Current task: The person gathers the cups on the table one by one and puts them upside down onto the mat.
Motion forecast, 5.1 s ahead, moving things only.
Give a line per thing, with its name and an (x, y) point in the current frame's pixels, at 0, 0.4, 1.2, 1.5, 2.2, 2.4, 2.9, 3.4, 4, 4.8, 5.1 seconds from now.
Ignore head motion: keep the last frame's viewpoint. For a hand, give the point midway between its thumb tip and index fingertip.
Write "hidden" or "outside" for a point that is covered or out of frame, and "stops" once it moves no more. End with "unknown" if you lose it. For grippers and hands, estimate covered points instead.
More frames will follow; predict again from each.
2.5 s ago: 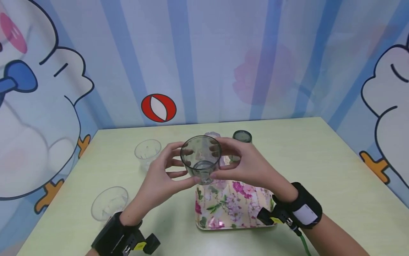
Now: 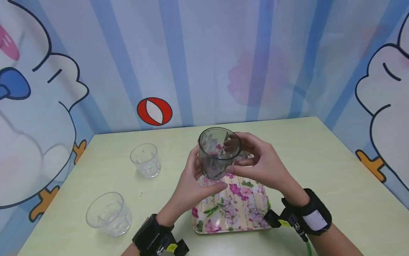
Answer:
left hand: (213, 159) (210, 158) (205, 156) (203, 156) (202, 154) (201, 153) (197, 151) (196, 150) (196, 151) (199, 154) (199, 155)
right hand: (226, 151) (225, 152) (224, 151) (224, 151) (227, 153) (226, 153) (225, 155) (224, 159) (220, 161) (217, 167) (218, 168)

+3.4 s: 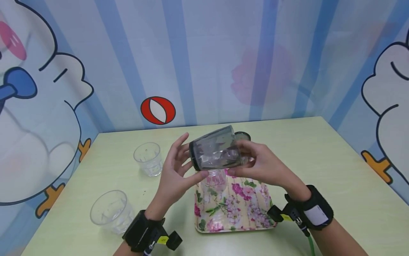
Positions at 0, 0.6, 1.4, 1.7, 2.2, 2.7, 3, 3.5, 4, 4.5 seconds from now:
smoky green glass tumbler: (215, 150) (217, 153) (218, 156) (218, 157) (220, 161) (224, 169) (226, 174) (226, 177) (223, 172) (220, 169)
left hand: (198, 150) (198, 150) (201, 153) (201, 154) (204, 156) (210, 162) (214, 166) (214, 166) (208, 159) (203, 161)
right hand: (226, 158) (222, 161) (219, 167) (220, 168) (226, 155) (224, 160) (222, 166) (222, 168) (222, 164) (221, 163)

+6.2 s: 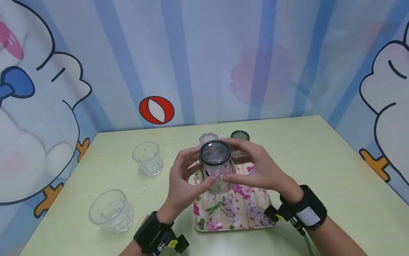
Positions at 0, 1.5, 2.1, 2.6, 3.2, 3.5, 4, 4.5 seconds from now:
smoky green glass tumbler: (217, 166) (249, 163) (248, 168) stops
left hand: (207, 159) (244, 155) (243, 160) (243, 161) (243, 160) (242, 161) (234, 157) (208, 152)
right hand: (221, 158) (249, 155) (246, 161) (246, 162) (247, 163) (247, 161) (241, 149) (223, 155)

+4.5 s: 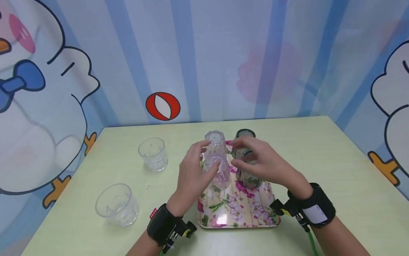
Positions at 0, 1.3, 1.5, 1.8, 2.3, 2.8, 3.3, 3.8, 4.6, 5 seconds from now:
clear faceted glass tumbler: (153, 154) (153, 154) (153, 154) (152, 152) (151, 152) (152, 151) (152, 151) (153, 150) (157, 146) (160, 146)
left hand: (214, 150) (162, 143) (158, 144) (153, 146) (152, 150) (152, 153) (152, 154) (153, 152) (158, 146) (161, 145)
right hand: (228, 153) (168, 143) (167, 144) (162, 146) (161, 147) (159, 146) (159, 148) (159, 147) (163, 142) (166, 141)

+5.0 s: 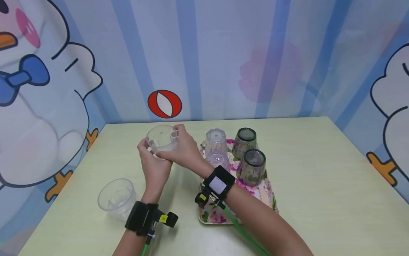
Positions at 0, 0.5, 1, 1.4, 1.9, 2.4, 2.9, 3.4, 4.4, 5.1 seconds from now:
clear faceted glass tumbler: (163, 142) (168, 143) (175, 144) (179, 145) (187, 149) (193, 149) (195, 149) (196, 150) (197, 147) (198, 144)
left hand: (163, 142) (169, 143) (175, 145) (179, 147) (186, 151) (190, 152) (193, 154) (193, 153) (190, 149) (189, 145)
right hand: (168, 138) (173, 139) (179, 140) (183, 141) (191, 146) (198, 146) (200, 145) (201, 145) (207, 142) (211, 141)

